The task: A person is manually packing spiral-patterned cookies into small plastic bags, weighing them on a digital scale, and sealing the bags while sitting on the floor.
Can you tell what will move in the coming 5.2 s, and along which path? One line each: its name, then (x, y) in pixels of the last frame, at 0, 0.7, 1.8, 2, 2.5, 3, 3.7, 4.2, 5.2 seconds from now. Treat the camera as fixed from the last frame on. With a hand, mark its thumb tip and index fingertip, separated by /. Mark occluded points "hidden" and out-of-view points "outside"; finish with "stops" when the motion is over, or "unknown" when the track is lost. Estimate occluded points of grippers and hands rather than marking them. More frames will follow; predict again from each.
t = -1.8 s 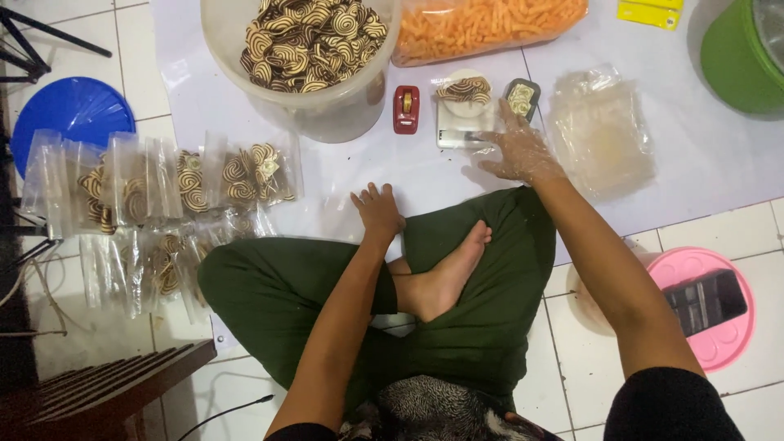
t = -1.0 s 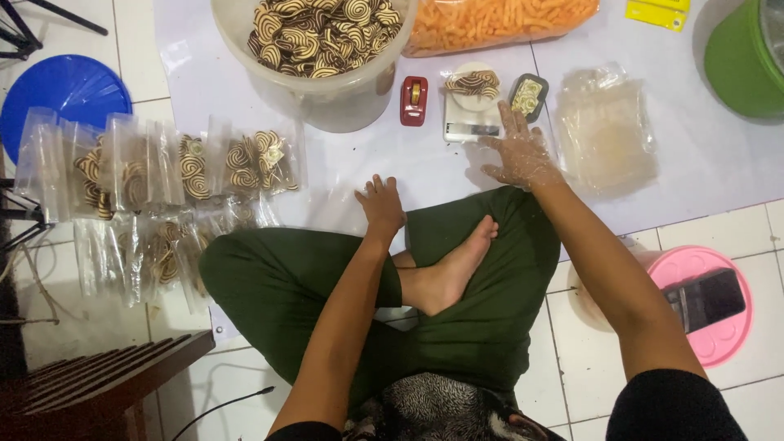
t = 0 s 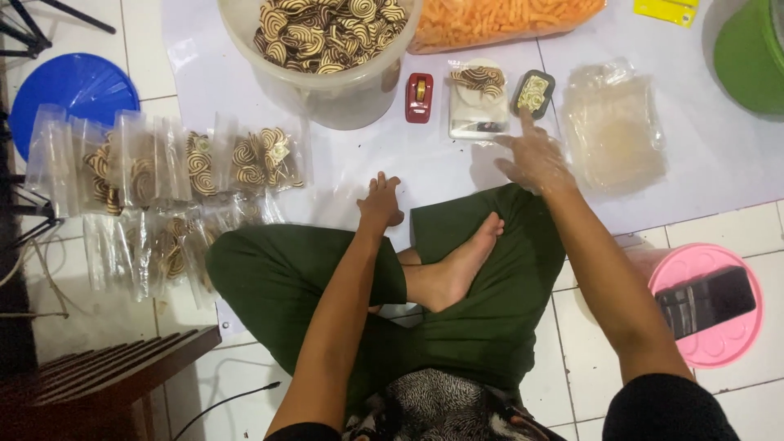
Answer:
small clear plastic bag of spiral cookies: (478, 89) (478, 89) (483, 173) (483, 184) (470, 178) (409, 156) (410, 191) (417, 170) (430, 186)
left hand: (397, 214)/(397, 185) (398, 213)/(396, 183) (474, 217)/(475, 165) (472, 209)/(476, 183) (433, 200)/(439, 139) (374, 139)/(398, 145) (394, 158)/(420, 163) (396, 154)/(418, 146) (448, 195)/(428, 148)
right hand: (498, 163)/(497, 143) (497, 147)/(491, 140) (538, 123)/(538, 137) (550, 114)/(538, 108) (489, 147)/(502, 147) (464, 116)/(462, 120) (545, 89)/(548, 93) (527, 88)/(531, 75) (446, 174)/(444, 169)

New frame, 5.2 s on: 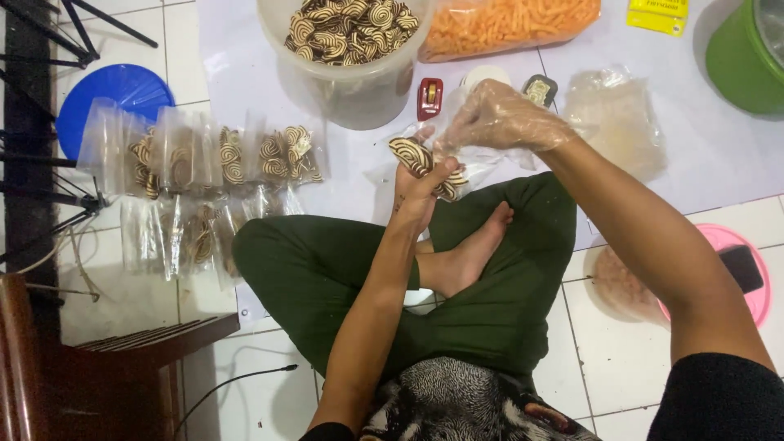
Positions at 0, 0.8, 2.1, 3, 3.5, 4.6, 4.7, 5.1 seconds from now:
small clear plastic bag of spiral cookies: (435, 165) (423, 163) (424, 166) (428, 165) (436, 149) (452, 140) (452, 154) (453, 147)
left hand: (451, 166)/(433, 129) (419, 156)/(422, 137) (401, 161)/(407, 126) (406, 146)/(406, 125) (406, 155)/(423, 140) (404, 159)/(380, 109) (411, 151)/(392, 94) (428, 110)/(395, 44)
right hand: (449, 145)/(448, 142) (451, 161)/(452, 162) (442, 157)/(443, 162) (427, 152)/(436, 162) (484, 110)/(471, 98) (475, 107)/(459, 104) (476, 115)/(462, 107) (487, 113)/(469, 109)

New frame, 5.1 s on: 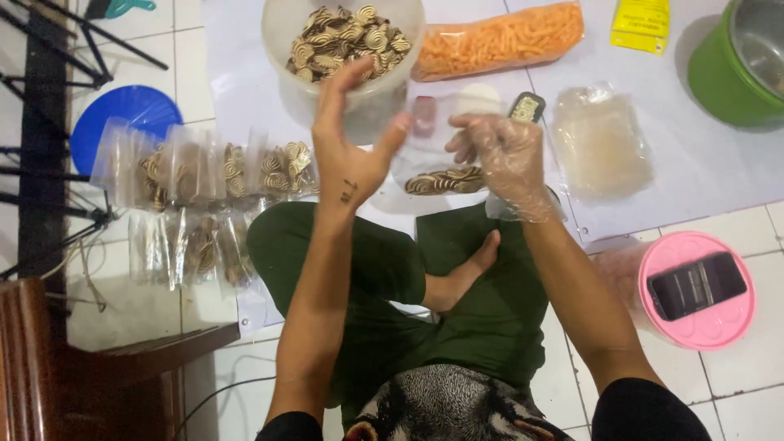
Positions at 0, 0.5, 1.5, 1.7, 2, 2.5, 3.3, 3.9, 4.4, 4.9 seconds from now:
small clear plastic bag of spiral cookies: (441, 160) (441, 189) (454, 158) (452, 159) (444, 161) (437, 166) (430, 160) (428, 157) (427, 168) (428, 182)
left hand: (415, 126)/(382, 69) (460, 121)/(460, 101) (421, 142)/(431, 133) (415, 139)/(426, 127) (405, 141)/(417, 131) (392, 145)/(408, 138) (390, 141)/(396, 133) (384, 149)/(392, 141) (391, 144)/(390, 130) (421, 170)/(417, 143)
right hand: (471, 128)/(455, 125) (458, 155)/(446, 161) (482, 122)/(477, 127) (487, 123)/(481, 128) (488, 125)/(481, 128) (489, 127)/(482, 131) (473, 131)/(473, 127) (471, 146)/(476, 131) (466, 145)/(470, 137) (437, 161)/(437, 161)

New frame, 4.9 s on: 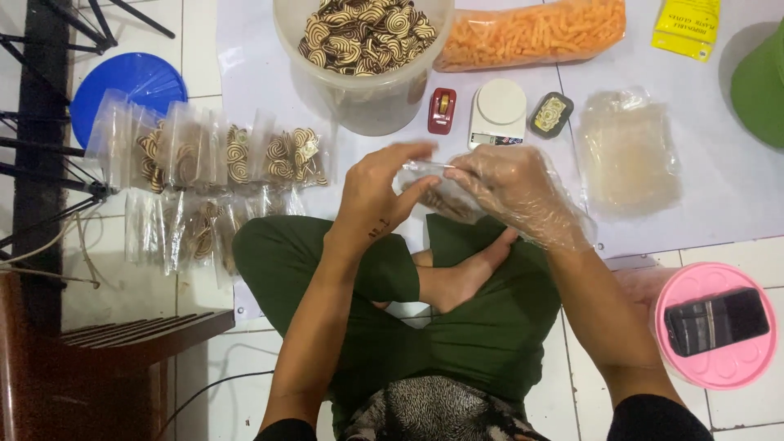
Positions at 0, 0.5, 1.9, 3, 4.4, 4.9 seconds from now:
small clear plastic bag of spiral cookies: (441, 192) (451, 194) (441, 183) (471, 179) (457, 174) (452, 175)
left hand: (435, 178)/(433, 149) (439, 173)/(445, 165) (419, 163)/(434, 156) (431, 167)/(449, 161) (422, 174)/(423, 168) (410, 158)/(419, 154)
right hand: (453, 170)/(453, 169) (459, 178)/(454, 177) (466, 181)/(470, 151) (514, 173)/(503, 165) (512, 170)/(508, 163) (507, 153)/(505, 148)

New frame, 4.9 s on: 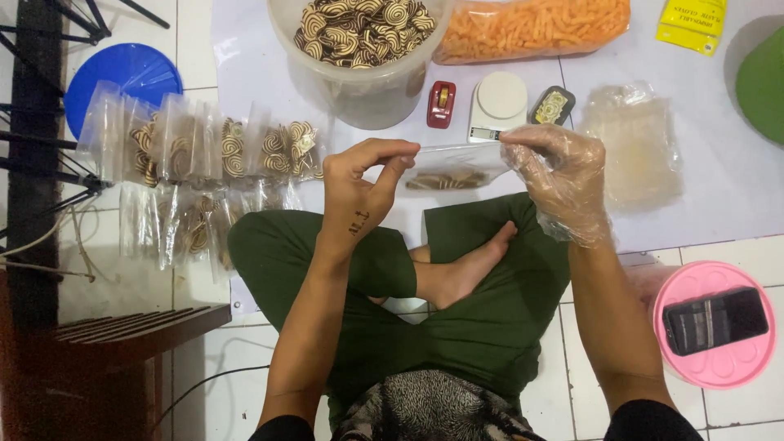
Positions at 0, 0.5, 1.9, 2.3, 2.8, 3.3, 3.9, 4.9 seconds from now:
left hand: (409, 151)/(418, 147) (402, 159)/(418, 148) (427, 151)/(441, 144) (404, 148)/(429, 146) (408, 145)/(417, 126) (400, 144)/(418, 136) (419, 150)/(433, 141) (406, 150)/(421, 144)
right hand: (509, 147)/(507, 142) (510, 159)/(511, 146) (515, 156)/(515, 146) (513, 159)/(510, 153) (506, 158)/(509, 141) (513, 156)/(511, 150) (471, 166)/(468, 144) (527, 156)/(513, 149)

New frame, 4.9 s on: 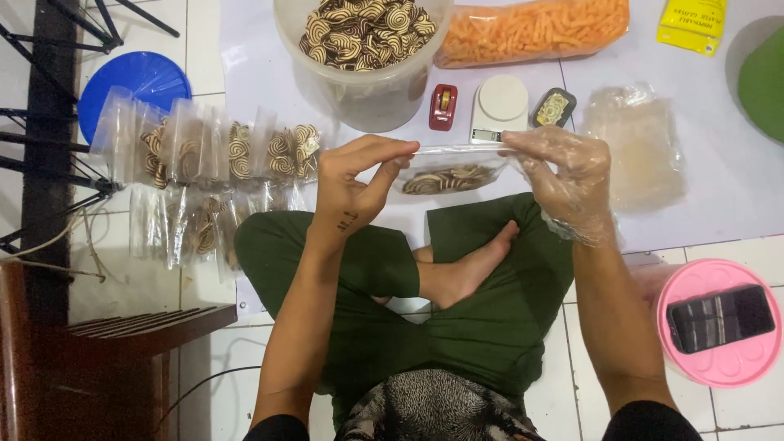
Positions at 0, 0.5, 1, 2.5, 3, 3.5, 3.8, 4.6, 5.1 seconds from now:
small clear plastic bag of spiral cookies: (450, 170) (454, 174) (448, 174) (449, 172) (444, 172) (433, 171) (408, 177) (390, 224) (410, 195)
left hand: (404, 153)/(418, 146) (409, 165)/(417, 150) (402, 148)/(414, 143) (399, 160)/(407, 150) (392, 154)/(406, 151) (403, 166)/(416, 160) (386, 165)/(394, 150) (364, 195)/(358, 201) (332, 201)/(279, 155)
right hand: (521, 158)/(508, 152) (507, 159)/(505, 149) (499, 148)/(497, 144) (489, 150)/(490, 130) (489, 152)/(483, 150) (461, 171)/(464, 148) (426, 170)/(423, 164) (415, 191)/(423, 194) (436, 194)/(438, 190)

